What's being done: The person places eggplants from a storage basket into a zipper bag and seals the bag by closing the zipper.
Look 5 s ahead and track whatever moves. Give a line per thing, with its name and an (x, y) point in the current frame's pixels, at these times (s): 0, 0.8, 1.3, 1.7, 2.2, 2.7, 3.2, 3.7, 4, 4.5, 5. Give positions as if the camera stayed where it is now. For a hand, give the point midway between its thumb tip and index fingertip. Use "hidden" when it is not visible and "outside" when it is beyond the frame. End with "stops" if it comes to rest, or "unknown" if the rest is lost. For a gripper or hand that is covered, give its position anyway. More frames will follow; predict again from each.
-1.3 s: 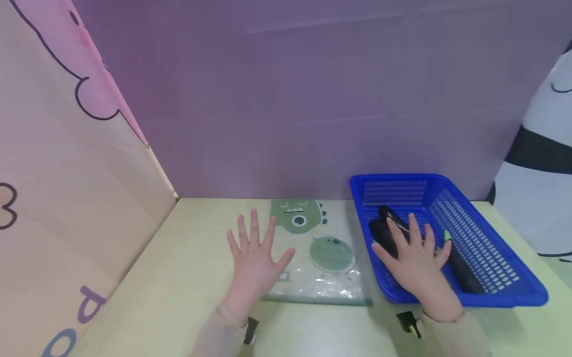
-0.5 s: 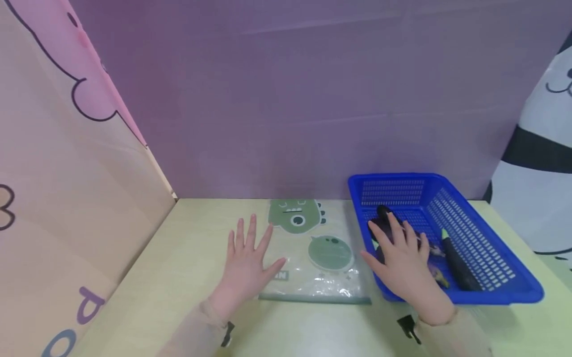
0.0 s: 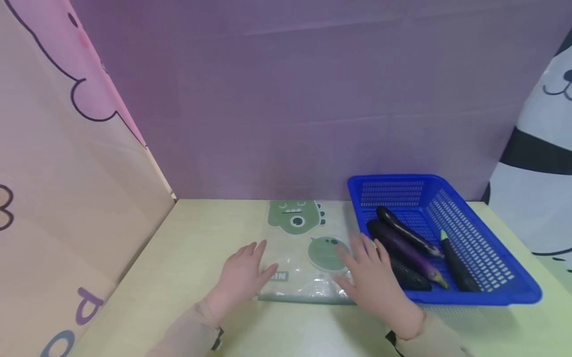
left hand: (272, 252) (275, 264) (277, 281) (277, 290) (280, 288) (281, 282) (282, 274) (284, 252) (282, 246) stops
right hand: (337, 261) (315, 284) (317, 291) (319, 298) (319, 291) (324, 288) (327, 275) (322, 255) (324, 250) (329, 245) (329, 241)

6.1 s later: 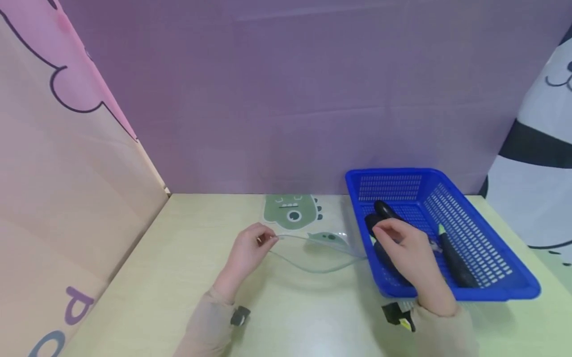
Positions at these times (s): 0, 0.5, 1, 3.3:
right hand: (376, 226) (398, 223) (398, 223) unknown

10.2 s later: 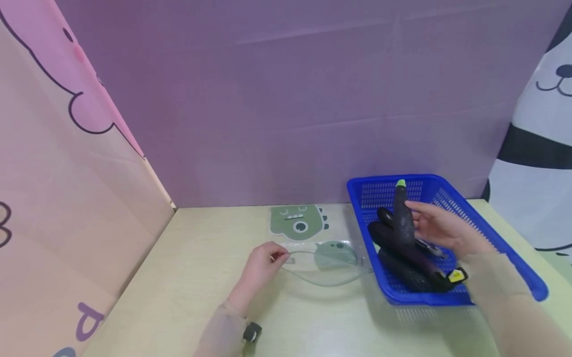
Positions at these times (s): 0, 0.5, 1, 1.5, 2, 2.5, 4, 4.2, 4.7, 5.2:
small dark eggplant with bright green stem: hidden hidden (362, 232) (340, 255) (323, 275) (319, 283) (308, 278) (307, 276) (303, 271) (301, 268)

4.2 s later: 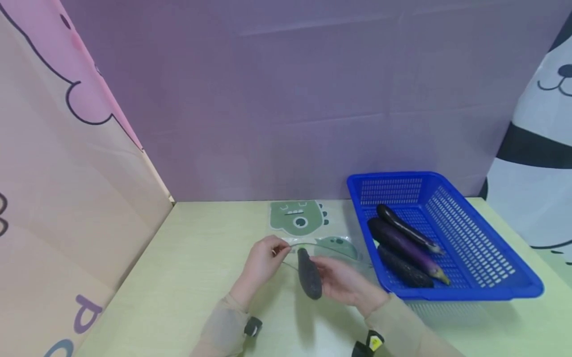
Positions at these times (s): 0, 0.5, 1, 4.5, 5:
small dark eggplant with bright green stem: (307, 271) (303, 266) (301, 263) hidden (293, 256)

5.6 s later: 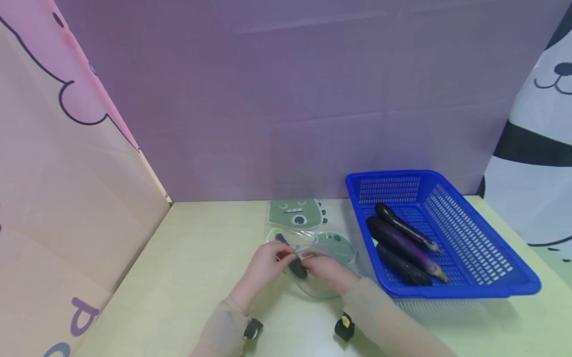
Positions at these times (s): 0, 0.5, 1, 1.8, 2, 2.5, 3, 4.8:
right hand: (302, 260) (306, 268) (310, 267) (316, 254) (320, 251) (323, 248) (342, 221) (413, 203)

